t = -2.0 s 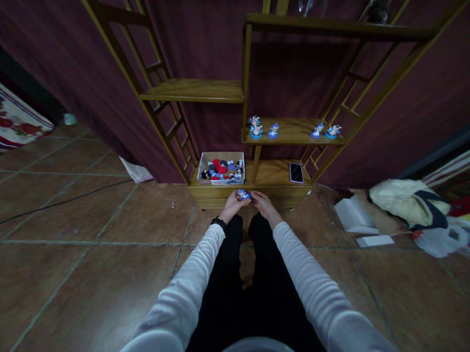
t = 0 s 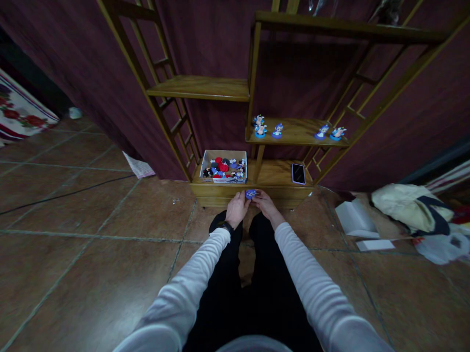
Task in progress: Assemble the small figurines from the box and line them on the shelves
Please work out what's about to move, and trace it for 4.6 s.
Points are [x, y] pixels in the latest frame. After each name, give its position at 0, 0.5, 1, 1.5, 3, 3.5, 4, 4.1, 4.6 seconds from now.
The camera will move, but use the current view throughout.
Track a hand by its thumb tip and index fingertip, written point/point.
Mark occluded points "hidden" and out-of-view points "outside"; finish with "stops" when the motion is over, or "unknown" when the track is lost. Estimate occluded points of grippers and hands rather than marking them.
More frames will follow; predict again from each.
purple and white duck figurine on round base: [251, 195] [253, 196] [253, 195] [252, 195] [252, 187] [264, 186] [285, 160] [297, 142] [283, 115]
left hand: [250, 201]/[247, 191] [251, 203]/[248, 192] [249, 203]/[248, 191] [250, 202]/[247, 192] [255, 194]/[256, 194] [264, 194]/[260, 190] [278, 170]/[274, 163] [277, 171]/[275, 164] [268, 182]/[268, 182]
right hand: [252, 198]/[254, 192] [253, 200]/[254, 192] [253, 200]/[255, 193] [252, 198]/[254, 193] [257, 193]/[255, 192] [266, 192]/[262, 187] [286, 162]/[284, 160] [296, 144]/[295, 141] [280, 117]/[282, 115]

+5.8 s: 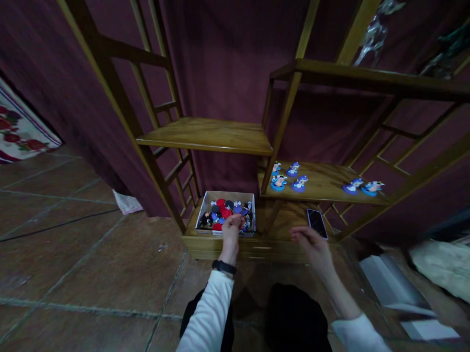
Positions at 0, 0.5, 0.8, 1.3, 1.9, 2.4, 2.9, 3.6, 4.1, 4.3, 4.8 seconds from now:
purple and white duck figurine body: hidden hidden hidden [230, 204] [214, 200] [221, 199] [236, 203] [240, 205] [245, 208] [246, 210] [246, 206]
round purple figurine base: hidden hidden hidden hidden [237, 210] [236, 209] [243, 212] [242, 218] [240, 215] [240, 213] [238, 210]
left hand: [241, 218]/[241, 216] [202, 209]/[198, 206] [201, 204]/[198, 202] [221, 202]/[221, 203] [216, 198]/[214, 200] [226, 200]/[222, 198] [239, 204]/[236, 203] [242, 206]/[240, 203] [246, 217]/[249, 208] [238, 208]/[240, 207] [239, 212]/[238, 206]
right hand: [299, 234]/[294, 230] [227, 220]/[224, 219] [222, 226]/[223, 220] [233, 205]/[231, 206] [246, 216]/[243, 215] [239, 205]/[239, 206] [247, 211]/[248, 208] [238, 218]/[237, 216] [246, 210]/[246, 208] [250, 207]/[251, 209] [244, 210]/[246, 206]

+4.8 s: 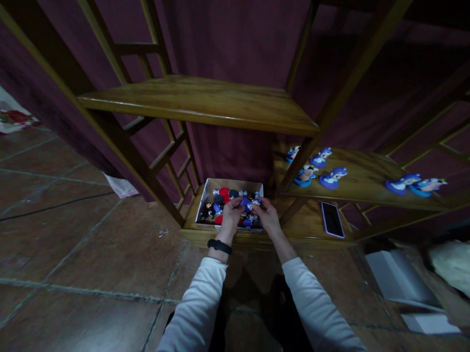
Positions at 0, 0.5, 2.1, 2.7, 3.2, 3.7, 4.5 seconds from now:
left hand: [247, 207]/[245, 199] [252, 209]/[249, 201] [247, 209]/[243, 209] [250, 209]/[246, 208] [249, 208]/[244, 205] [248, 208]/[245, 204] [257, 211]/[253, 200]

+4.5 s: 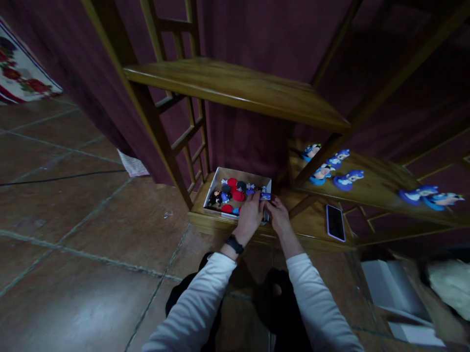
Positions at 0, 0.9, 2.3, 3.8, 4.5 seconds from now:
left hand: [265, 203]/[262, 193] [260, 206]/[261, 196] [258, 200]/[254, 196] [258, 202]/[254, 203] [258, 206]/[255, 200]
right hand: [265, 202]/[266, 195] [263, 203]/[264, 198] [262, 204]/[262, 196] [259, 207]/[260, 200] [260, 206]/[259, 203]

